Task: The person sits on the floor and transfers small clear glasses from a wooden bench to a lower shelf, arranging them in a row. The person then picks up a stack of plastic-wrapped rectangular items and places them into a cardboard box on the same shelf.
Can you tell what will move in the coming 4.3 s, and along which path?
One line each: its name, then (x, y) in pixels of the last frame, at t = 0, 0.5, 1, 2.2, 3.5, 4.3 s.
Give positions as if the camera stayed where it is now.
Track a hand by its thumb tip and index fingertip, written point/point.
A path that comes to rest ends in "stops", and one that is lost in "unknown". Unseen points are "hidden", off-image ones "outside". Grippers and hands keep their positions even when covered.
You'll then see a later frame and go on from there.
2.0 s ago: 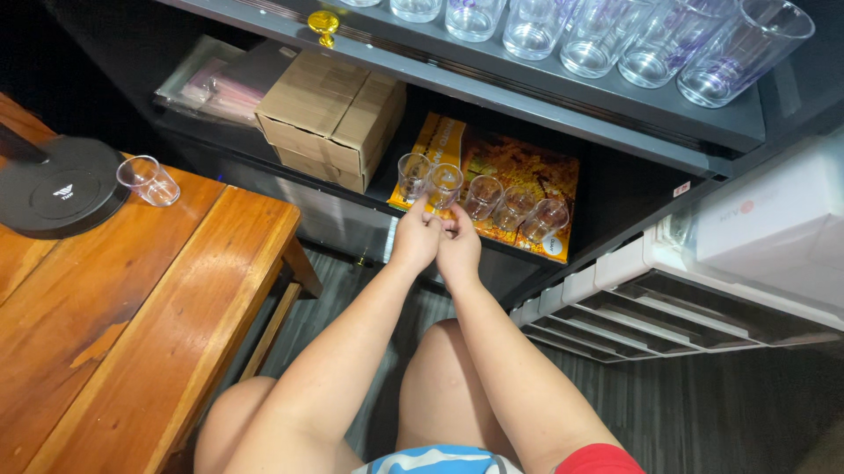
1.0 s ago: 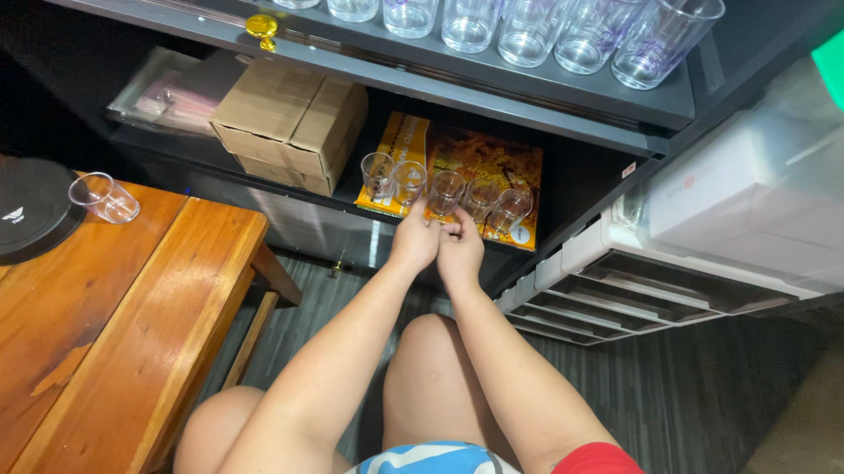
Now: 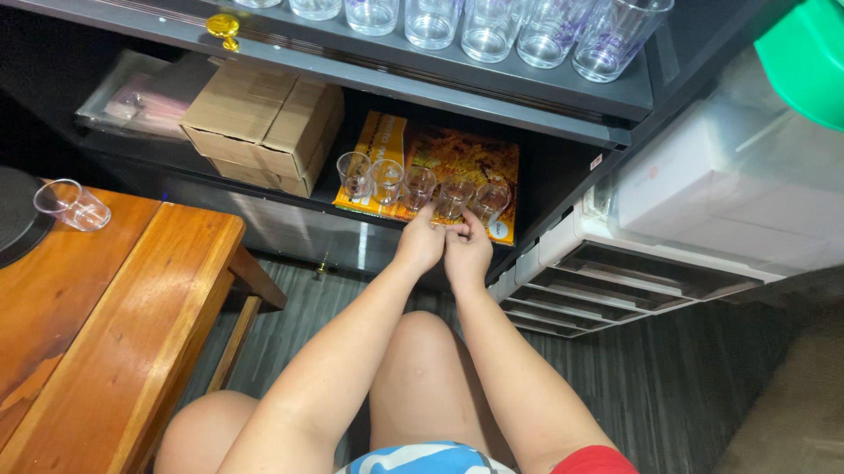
small clear glass: (74, 205) (74, 205) (74, 205) (74, 205) (74, 205) (93, 205)
left hand: (445, 226)/(441, 203) (445, 238)/(439, 224) (475, 227)/(475, 212) (408, 214)/(413, 223) (44, 226)/outside (91, 217)/(56, 200)
right hand: (452, 232)/(464, 210) (463, 232)/(484, 220) (483, 220)/(499, 207) (472, 231)/(467, 235) (79, 221)/(92, 192) (90, 223)/(97, 188)

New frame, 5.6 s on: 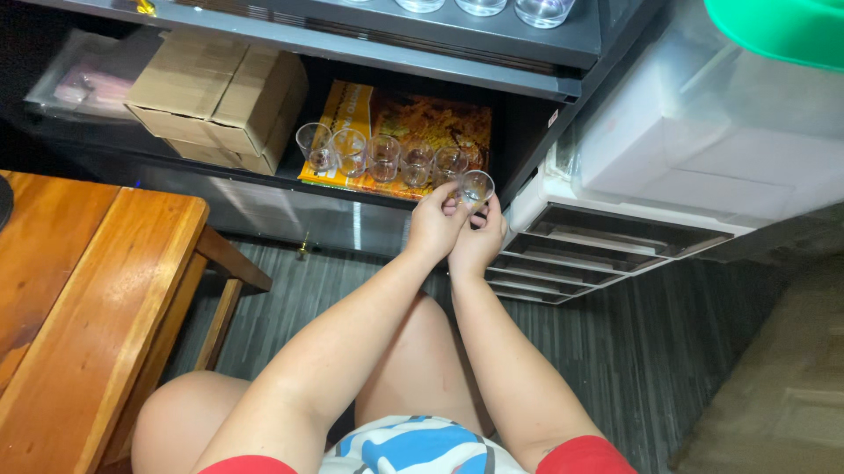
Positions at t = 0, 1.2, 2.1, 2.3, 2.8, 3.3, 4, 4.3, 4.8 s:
small clear glass: (472, 192) (482, 169) (469, 189) stops
left hand: (472, 206)/(460, 184) (480, 199)/(469, 186) (327, 275)/(333, 262) (259, 328)/(267, 308) outside outside outside outside outside
right hand: (468, 206)/(493, 193) (478, 198)/(487, 188) (331, 266)/(323, 260) (258, 327)/(245, 314) outside outside outside outside outside

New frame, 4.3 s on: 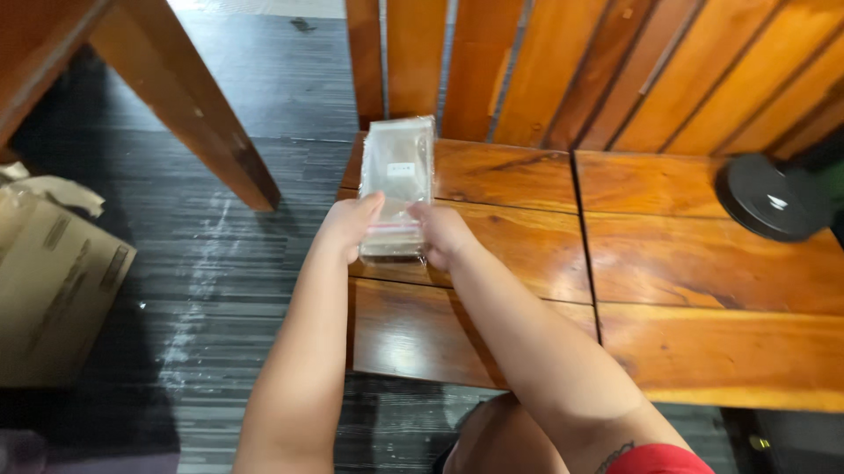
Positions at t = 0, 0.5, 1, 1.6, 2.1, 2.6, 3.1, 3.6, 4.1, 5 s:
stack of clear plastic packets: (397, 187) (698, 262) (834, 328) (823, 329) (817, 324) (809, 324) (793, 310) (785, 327) (767, 318) (767, 318)
clear plastic packet: hidden hidden hidden hidden hidden hidden hidden (843, 323) outside outside
left hand: (381, 194)/(374, 211) (690, 287)/(645, 280) (840, 352)/(772, 334) (838, 374)/(785, 323) outside/(812, 323) (821, 380)/(783, 314) (805, 365)/(772, 305) (782, 353)/(771, 307) (813, 355)/(803, 332) outside
right hand: (405, 208)/(408, 213) (703, 304)/(696, 299) outside outside (833, 365)/outside (831, 368)/outside (830, 374)/outside outside outside outside

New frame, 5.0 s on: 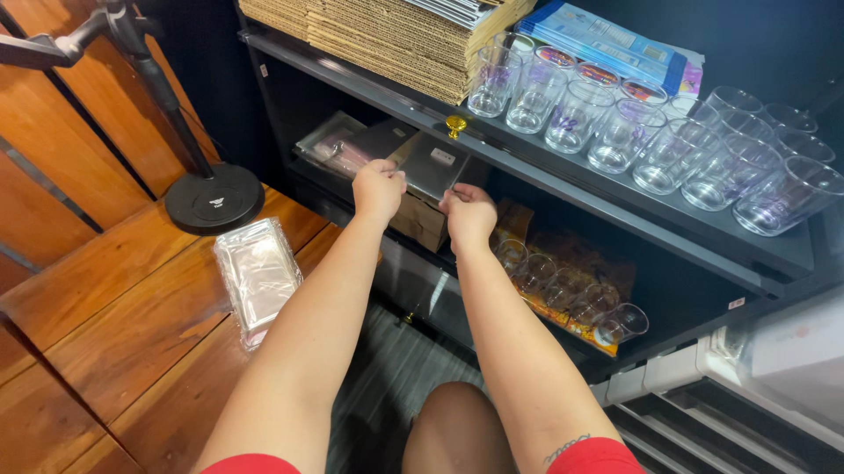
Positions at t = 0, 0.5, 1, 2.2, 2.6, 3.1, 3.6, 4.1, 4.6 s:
clear plastic packet: hidden hidden hidden (246, 286) (245, 288) (245, 287) (250, 281) (330, 203) (426, 162)
left hand: (400, 174)/(394, 167) (401, 183)/(394, 177) (389, 182)/(371, 176) (242, 331)/(234, 330) (233, 332)/(231, 332) (236, 326)/(222, 321) (239, 326)/(224, 314) (307, 245)/(300, 226) (392, 171)/(390, 163)
right hand: (449, 193)/(456, 188) (443, 199)/(445, 195) (435, 203)/(444, 198) (283, 319)/(301, 310) (286, 317)/(297, 316) (283, 312)/(295, 302) (292, 312)/(298, 295) (359, 252)/(368, 232) (438, 191)/(452, 179)

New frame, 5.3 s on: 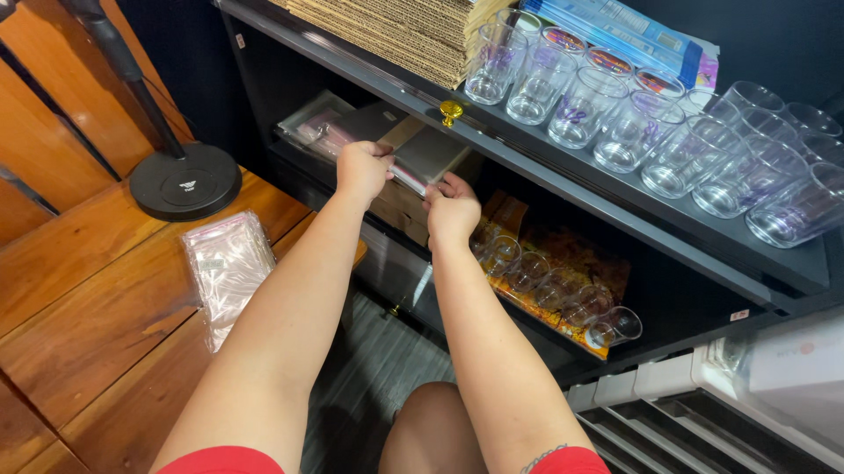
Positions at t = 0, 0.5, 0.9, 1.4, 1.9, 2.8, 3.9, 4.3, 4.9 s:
clear plastic packet: hidden hidden hidden hidden (221, 279) (215, 289) (235, 247) (355, 162) (428, 151)
left hand: (393, 158)/(389, 149) (393, 162)/(387, 154) (390, 168)/(375, 159) (259, 250)/(248, 235) (217, 337)/(199, 320) (199, 330)/(188, 326) (212, 305)/(196, 284) (315, 199)/(310, 181) (395, 151)/(398, 138)
right hand: (430, 185)/(449, 176) (426, 189)/(445, 182) (432, 187)/(451, 181) (349, 234)/(354, 229) (250, 320)/(276, 299) (262, 318)/(272, 317) (274, 299)/(283, 267) (367, 223)/(380, 196) (435, 179)/(452, 164)

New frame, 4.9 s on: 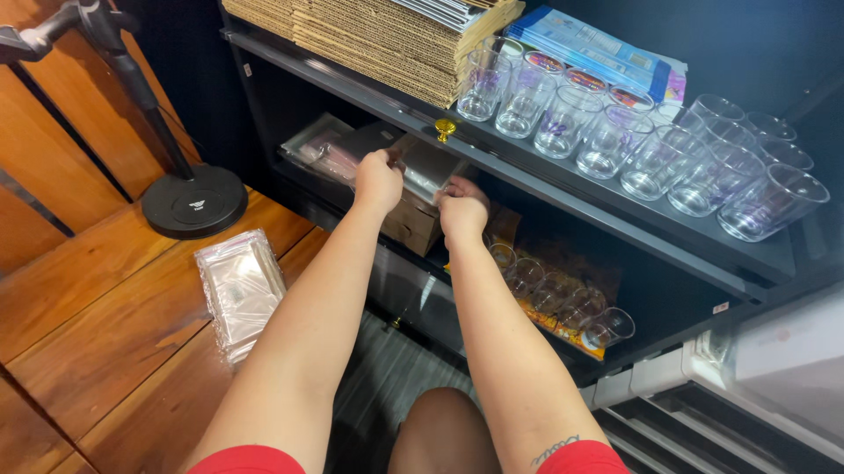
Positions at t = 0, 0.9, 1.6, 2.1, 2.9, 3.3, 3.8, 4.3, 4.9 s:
clear plastic packet: (430, 167) (427, 171) (416, 180) (416, 180) (416, 180) (416, 180) (416, 180) hidden hidden
clear plastic packet: hidden hidden hidden (221, 306) (223, 306) (227, 314) (239, 279) (384, 177) (428, 170)
left hand: (399, 168)/(401, 155) (389, 183)/(390, 178) (278, 272)/(271, 261) (220, 358)/(215, 351) (212, 342)/(195, 332) (221, 350)/(209, 332) (221, 328)/(205, 302) (356, 205)/(350, 192) (402, 161)/(399, 162)
right hand: (437, 193)/(452, 178) (416, 215)/(425, 205) (345, 257)/(347, 252) (258, 355)/(262, 335) (253, 355)/(246, 347) (273, 337)/(282, 322) (284, 327)/(292, 300) (402, 233)/(414, 212) (437, 196)/(451, 188)

